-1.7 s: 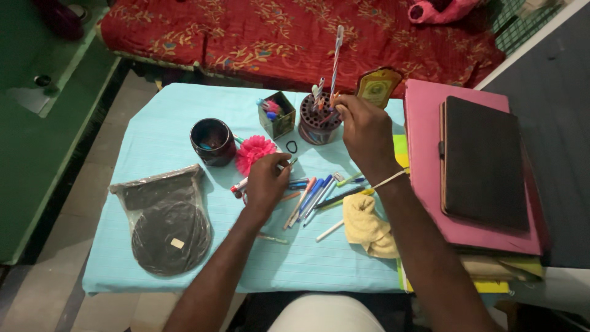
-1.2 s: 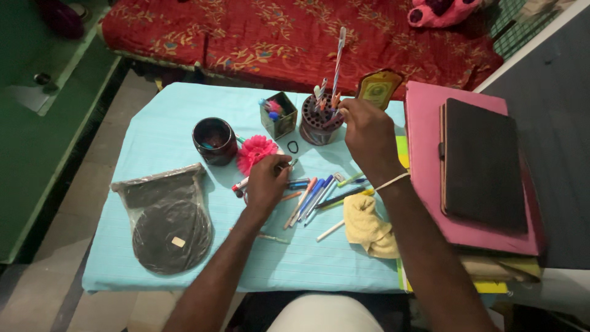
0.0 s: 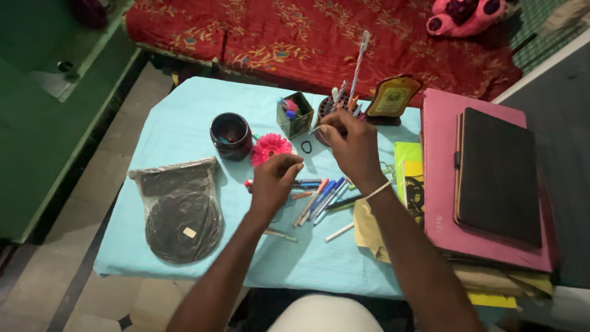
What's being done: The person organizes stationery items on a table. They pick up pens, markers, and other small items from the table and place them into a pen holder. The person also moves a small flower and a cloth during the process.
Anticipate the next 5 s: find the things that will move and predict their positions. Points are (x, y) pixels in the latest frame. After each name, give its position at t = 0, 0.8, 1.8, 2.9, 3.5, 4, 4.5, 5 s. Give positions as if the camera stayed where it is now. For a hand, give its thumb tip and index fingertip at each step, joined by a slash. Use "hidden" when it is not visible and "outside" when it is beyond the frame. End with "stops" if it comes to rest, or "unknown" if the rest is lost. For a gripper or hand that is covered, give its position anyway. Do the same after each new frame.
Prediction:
dark blue pen: (307, 181) (307, 181) (375, 119) (356, 115) (352, 115) hidden hidden hidden
black pen with blue cap: (305, 186) (305, 186) (309, 184) (312, 183) (311, 174) (322, 166) (371, 116) (350, 114)
left hand: (299, 166)/(300, 160) (296, 188)/(296, 182) (306, 173)/(307, 171) (308, 179)/(309, 175) (307, 178)/(311, 167) (318, 177)/(316, 161) (313, 183)/(312, 179) (312, 183)/(311, 179)
right hand: (323, 127)/(325, 124) (323, 170)/(318, 163) (395, 117)/(396, 109) (372, 116)/(366, 107) (350, 146)/(348, 140) (333, 155)/(331, 148) (389, 108)/(389, 98) (348, 100)/(349, 88)

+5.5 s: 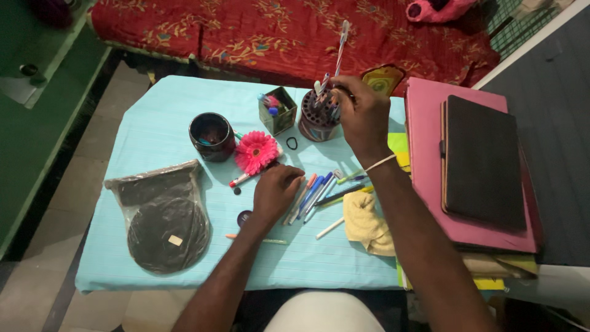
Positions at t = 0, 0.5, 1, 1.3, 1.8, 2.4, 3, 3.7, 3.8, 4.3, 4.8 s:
white pen with orange cap: (302, 196) (302, 196) (311, 180) (313, 174) (366, 113) (346, 112) stops
white pen with blue cap: (312, 194) (312, 194) (312, 194) (312, 194) (312, 194) (325, 183) (321, 174) (391, 103) (391, 88) (362, 88) (346, 99)
white pen with blue cap: (318, 193) (318, 193) (318, 193) (318, 193) (318, 193) (318, 193) (318, 193) (318, 193) (318, 193) (318, 193) (333, 176)
left hand: (302, 179)/(301, 174) (302, 179)/(301, 174) (312, 182)/(309, 178) (318, 174)/(314, 156) (318, 181)/(316, 170) (323, 189)/(316, 177) (322, 174)/(319, 169) (318, 171)/(321, 168) (318, 174)/(321, 170) (325, 182)/(323, 176) (324, 184)/(323, 173)
right hand: (336, 90)/(334, 78) (327, 97)/(328, 81) (337, 141)/(335, 133) (324, 172)/(326, 159) (388, 102)/(389, 98) (351, 115)/(358, 89) (341, 157)/(340, 146) (418, 86)/(415, 83) (418, 70)/(415, 66) (379, 69)/(381, 64) (355, 85)/(357, 70)

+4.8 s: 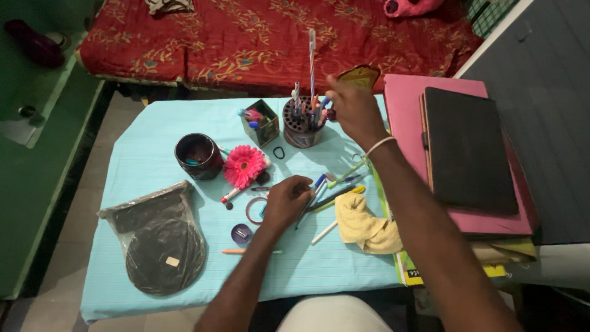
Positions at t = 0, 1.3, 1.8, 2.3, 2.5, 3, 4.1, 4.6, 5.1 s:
white pen with blue cap: (316, 185) (292, 112) (293, 115) (291, 115) (292, 116) (295, 126) stops
long grey-blue pen: (310, 206) (310, 206) (310, 206) (310, 206) (310, 206) (317, 198) (303, 168) (303, 185) (306, 181)
left hand: (312, 193)/(310, 182) (302, 181)/(301, 177) (301, 184)/(300, 181) (302, 185)/(301, 181) (302, 185)/(301, 181) (319, 202)/(312, 188) (306, 173)/(306, 166) (371, 207)/(365, 185) outside/(463, 310)
right hand: (329, 93)/(330, 79) (296, 97)/(299, 91) (298, 106)/(296, 97) (295, 104)/(297, 97) (300, 107)/(296, 100) (306, 111)/(306, 101) (310, 165)/(311, 160) (317, 163)/(318, 162) (322, 156)/(323, 154)

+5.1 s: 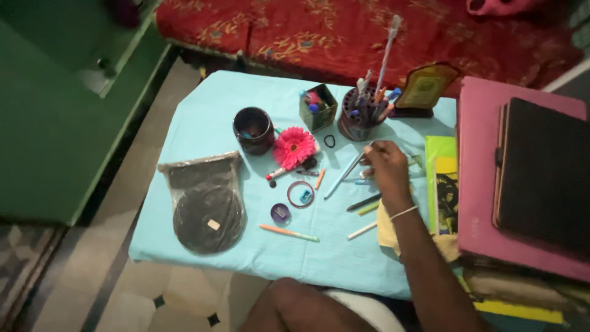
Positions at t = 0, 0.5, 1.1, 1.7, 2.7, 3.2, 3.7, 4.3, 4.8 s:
long grey-blue pen: (346, 173) (415, 99) (365, 86) (358, 78) (358, 78) (358, 78) (358, 78) (358, 78) hidden
light blue pen: hidden hidden (348, 168) (337, 158) (339, 93) hidden hidden hidden hidden
small orange cap: hidden hidden hidden hidden hidden hidden hidden (334, 139) (317, 97)
lime green pen: (386, 174) (386, 174) (386, 174) (386, 174) (386, 174) (386, 174) (370, 173) (358, 166) (362, 162)
left hand: outside (363, 180)/(352, 177) (338, 183)/(344, 166) (331, 170)/(336, 152) (320, 152)/(321, 143) (349, 180)/(349, 164) (347, 175)/(345, 167) (334, 137)/(338, 136) (310, 88)/(309, 87)
right hand: (367, 150)/(368, 148) (432, 84)/(446, 69) (375, 67)/(381, 61) (392, 90)/(393, 84) (339, 81)/(340, 74) (381, 147)/(376, 138) (364, 177)/(363, 168) (359, 170)/(361, 162) (360, 168)/(360, 161)

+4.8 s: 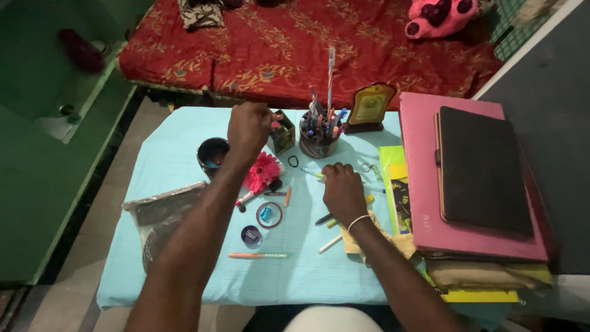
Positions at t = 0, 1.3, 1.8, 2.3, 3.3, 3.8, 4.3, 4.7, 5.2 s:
lime green pen: (318, 175) (336, 164) (351, 146) (343, 130) (326, 133) stops
translucent sky-blue pen: hidden (276, 152) (289, 162) (273, 176) (300, 166) (382, 119) (357, 115) (338, 104) (322, 97)
left hand: (270, 110)/(269, 109) (255, 153)/(257, 150) (269, 165)/(272, 164) (275, 176)/(278, 174) (280, 163)/(280, 151) (319, 177)/(319, 169) (329, 190)/(329, 185) stops
right hand: (325, 181)/(325, 174) (338, 170)/(337, 162) (359, 141)/(373, 126) (350, 126)/(356, 118) (319, 171)/(319, 164) (375, 125)/(381, 116) (358, 115)/(363, 109) (340, 100)/(344, 96) (319, 98)/(324, 96)

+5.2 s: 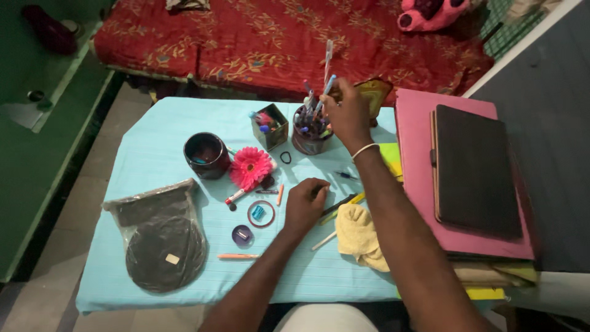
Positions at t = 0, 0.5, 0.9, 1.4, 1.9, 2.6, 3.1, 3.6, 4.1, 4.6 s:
translucent sky-blue pen: (324, 95) (330, 95) (330, 100) (334, 118) hidden hidden hidden hidden hidden hidden
clear pen with dark blue grip: (347, 175) (347, 175) (347, 175) (347, 175) (337, 176) (330, 162) (333, 163) (339, 175) (344, 175) (361, 147)
left hand: (326, 188)/(327, 184) (326, 189)/(327, 184) (326, 189)/(327, 184) (326, 189)/(327, 185) (325, 187)/(324, 183) (322, 184)/(324, 182) (326, 184)/(325, 182) (290, 174)/(302, 175) (294, 171)/(304, 176) (298, 172)/(306, 177)
right hand: (321, 96)/(326, 94) (325, 99)/(327, 99) (324, 97)/(326, 96) (331, 83)/(337, 81) (344, 173)/(344, 169) (332, 160)/(333, 156) (331, 168)/(343, 143) (327, 171)/(321, 176) (329, 175)/(330, 179) (351, 144)/(346, 140)

